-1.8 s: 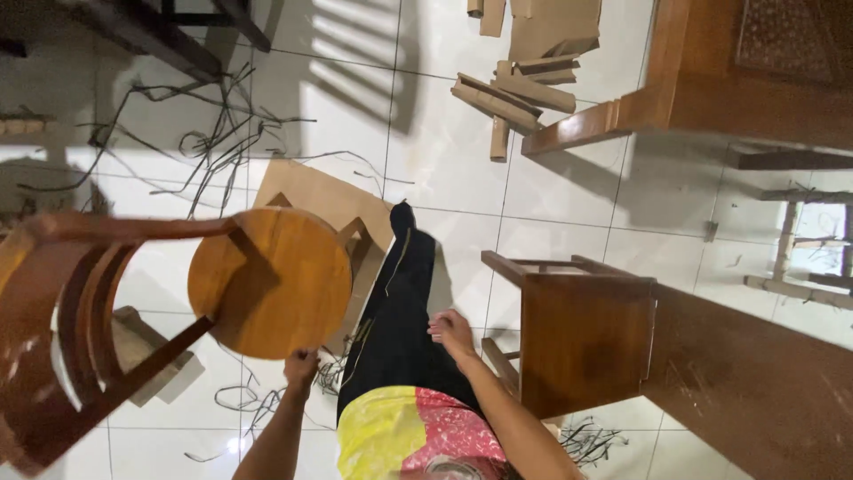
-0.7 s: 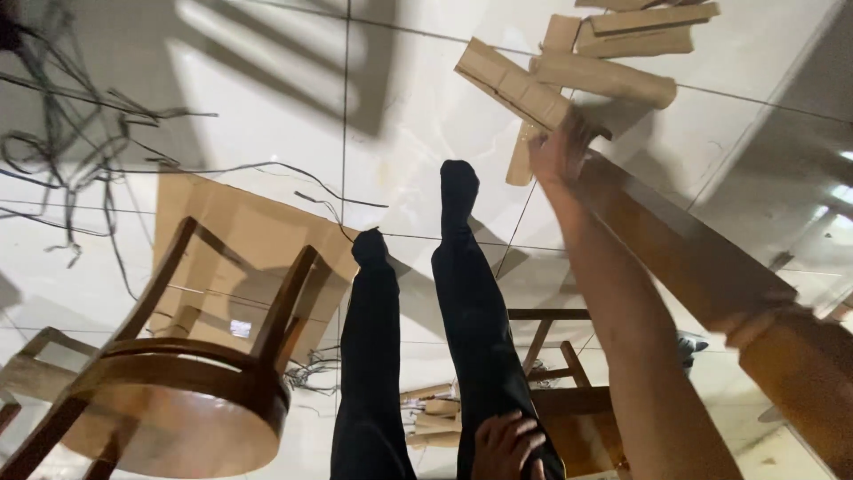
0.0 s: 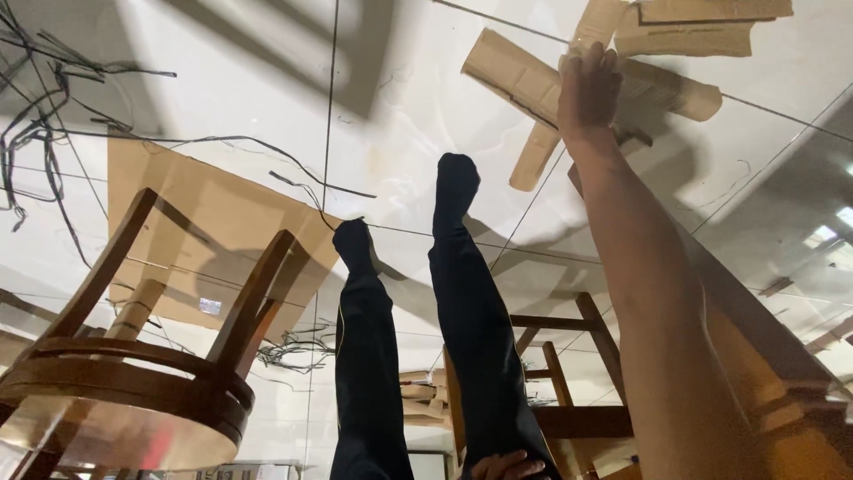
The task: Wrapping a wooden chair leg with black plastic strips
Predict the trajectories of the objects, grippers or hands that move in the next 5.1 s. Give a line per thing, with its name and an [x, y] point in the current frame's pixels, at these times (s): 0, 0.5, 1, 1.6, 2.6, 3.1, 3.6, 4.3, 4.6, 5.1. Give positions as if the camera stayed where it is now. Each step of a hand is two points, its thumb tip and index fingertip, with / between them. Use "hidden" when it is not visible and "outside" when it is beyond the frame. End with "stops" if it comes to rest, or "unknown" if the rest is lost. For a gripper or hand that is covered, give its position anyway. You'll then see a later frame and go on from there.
round-seat wooden chair: [133, 393] [133, 393] [133, 393] [133, 393] [133, 393] [133, 393] [133, 393] [133, 393] [133, 393] [451, 248]
curled brown cardboard piece: [533, 88] [537, 87] [521, 103] [581, 45] [438, 315] [402, 364] [245, 402] [68, 437] [156, 360] [265, 188]
left hand: [544, 469]/[548, 462] [537, 456]/[540, 435] [535, 452]/[541, 431] [516, 452]/[526, 438] [432, 479]/[423, 441] outside outside outside outside [111, 250]/[112, 236]
right hand: [577, 69]/[576, 58] [578, 76]/[577, 48] [558, 97]/[542, 77] [572, 107]/[568, 97] [461, 430]/[462, 383] [410, 442]/[399, 417] outside outside outside [400, 396]/[408, 381]

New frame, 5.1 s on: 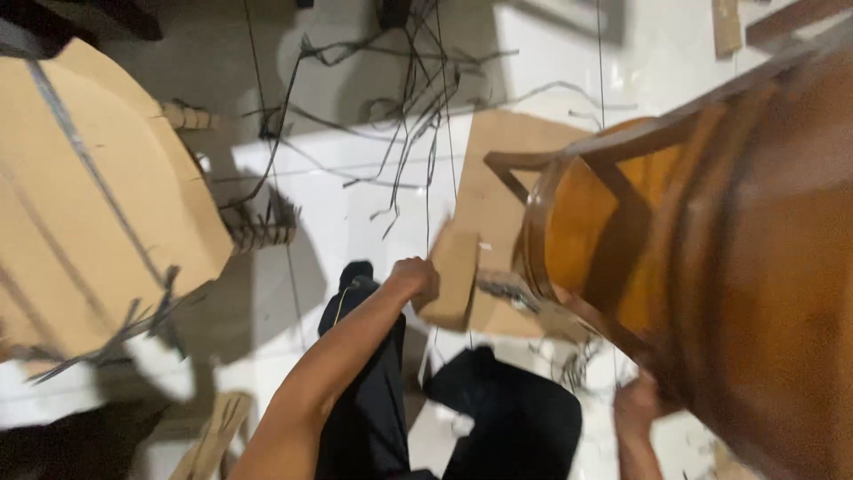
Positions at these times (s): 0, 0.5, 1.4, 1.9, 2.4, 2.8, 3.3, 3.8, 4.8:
round-seat wooden chair: [653, 240] [643, 170] [666, 237] [674, 243] [657, 256] [647, 264] [659, 251] stops
curled brown cardboard piece: [450, 277] [466, 244] [421, 241] [456, 241] [417, 220] [407, 230] [455, 233] [492, 245] [538, 231]
left hand: [429, 285]/[422, 280] [448, 219]/[450, 217] [402, 219]/[393, 223] [432, 229]/[427, 228] [394, 212]/[388, 206] [392, 212]/[380, 219] [437, 220]/[424, 219] [513, 193]/[489, 196] [540, 213]/[549, 186]
right hand: [639, 373]/[638, 362] [743, 204]/[754, 183] [738, 270]/[773, 303] [753, 288]/[754, 299] unknown

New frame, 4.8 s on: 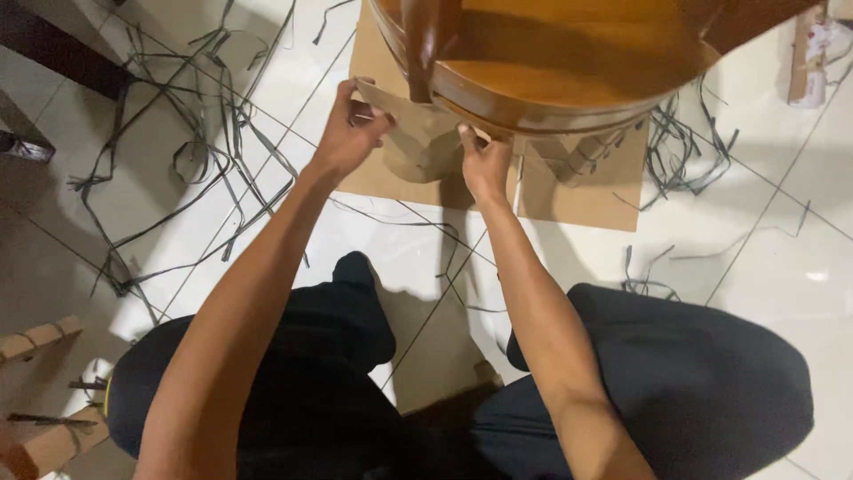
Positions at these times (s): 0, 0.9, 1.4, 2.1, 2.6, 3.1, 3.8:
curled brown cardboard piece: [421, 133] [430, 135] [422, 143] [433, 148] [421, 145] [435, 136] [453, 153]
left hand: [390, 123]/[372, 85] [437, 158]/[428, 121] [436, 159]/[430, 138] [444, 176]/[429, 152] [431, 163]/[414, 141] [440, 156]/[418, 125] [457, 172]/[425, 139]
right hand: [463, 133]/[468, 132] [423, 149]/[450, 133] [413, 149]/[450, 144] [427, 144]/[443, 144] [420, 138]/[444, 154] [421, 188]/[443, 167] [431, 187]/[438, 173]

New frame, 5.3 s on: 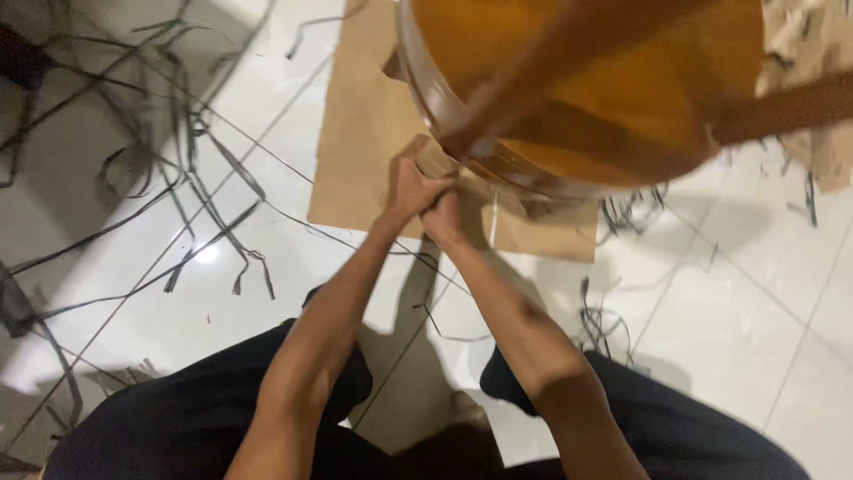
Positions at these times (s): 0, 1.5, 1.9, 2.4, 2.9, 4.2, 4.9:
curled brown cardboard piece: [435, 164] [412, 158] [426, 166] [401, 202] [395, 193] [401, 162] [414, 151]
black plastic strip: [597, 320] [632, 267] [611, 316] [611, 316] [611, 316] hidden hidden
black plastic strip: hidden hidden hidden [577, 221] [607, 218] [555, 262] [388, 121]
left hand: [457, 180]/[441, 147] [418, 141]/[397, 118] [429, 144]/[420, 121] [387, 167]/[376, 146] [389, 178]/[378, 145] [425, 174]/[413, 148] [436, 164]/[419, 142]
right hand: [407, 203]/[408, 200] [622, 248]/[614, 248] [572, 259]/[570, 260] [577, 232]/[584, 222] [607, 218]/[609, 216] [564, 232]/[562, 234] [408, 164]/[438, 167]

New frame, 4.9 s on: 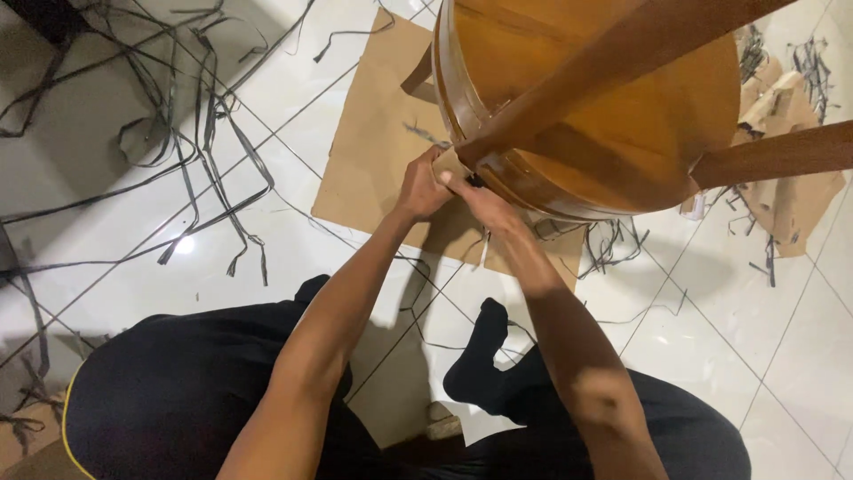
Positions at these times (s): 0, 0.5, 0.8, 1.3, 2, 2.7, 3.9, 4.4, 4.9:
curled brown cardboard piece: [449, 168] [444, 160] [437, 164] [424, 173] [423, 171] [429, 153] [440, 150] stops
black plastic strip: [429, 137] [427, 132] [424, 129] [418, 125] [425, 125] [427, 129] [443, 159] [439, 171] [442, 175]
left hand: [463, 185]/[451, 162] [432, 141]/[440, 135] [422, 125]/[426, 121] [373, 95]/[381, 97] [265, 94]/[282, 100] [418, 131]/[419, 106] [414, 158]/[421, 152] [416, 187]/[424, 185] [436, 183]/[437, 177]
right hand: [444, 178]/[464, 188] [433, 166]/[454, 186] [430, 165]/[456, 180] [434, 159]/[456, 173] [433, 157]/[463, 158] [432, 151]/[464, 167] [459, 185]/[460, 184] [448, 171]/[446, 160] [450, 176]/[436, 164]

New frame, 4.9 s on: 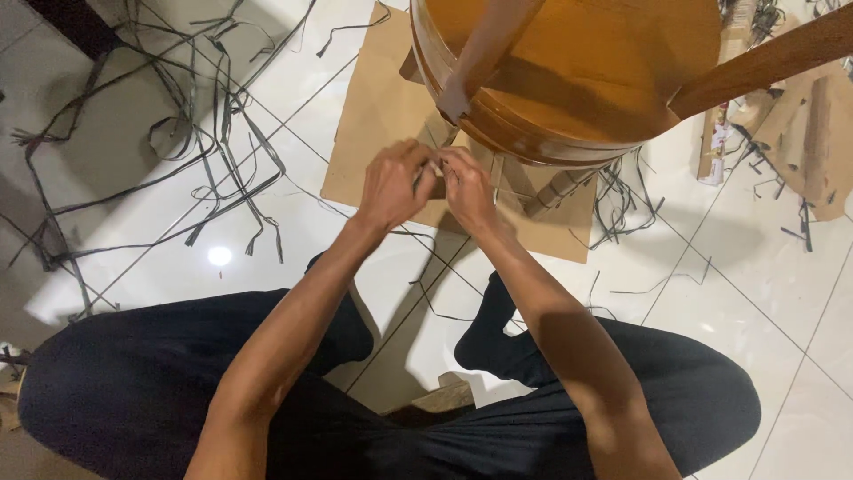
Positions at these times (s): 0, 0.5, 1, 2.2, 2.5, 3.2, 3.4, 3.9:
black plastic strip: [437, 163] [444, 146] [445, 146] [460, 153] [454, 147] [452, 146] [449, 148] [440, 160]
left hand: [431, 169]/[432, 164] [435, 140]/[428, 158] [426, 140]/[430, 136] [436, 164]/[433, 166] [435, 155]/[430, 158] [436, 150]/[435, 149] [434, 154]/[431, 150] [432, 156]/[437, 159]
right hand: [446, 163]/[431, 152] [450, 160]/[443, 153] [474, 144]/[463, 147] [488, 160]/[486, 158] [466, 174]/[479, 160] [467, 153]/[464, 155] [467, 152]/[464, 154] [452, 170]/[445, 171]

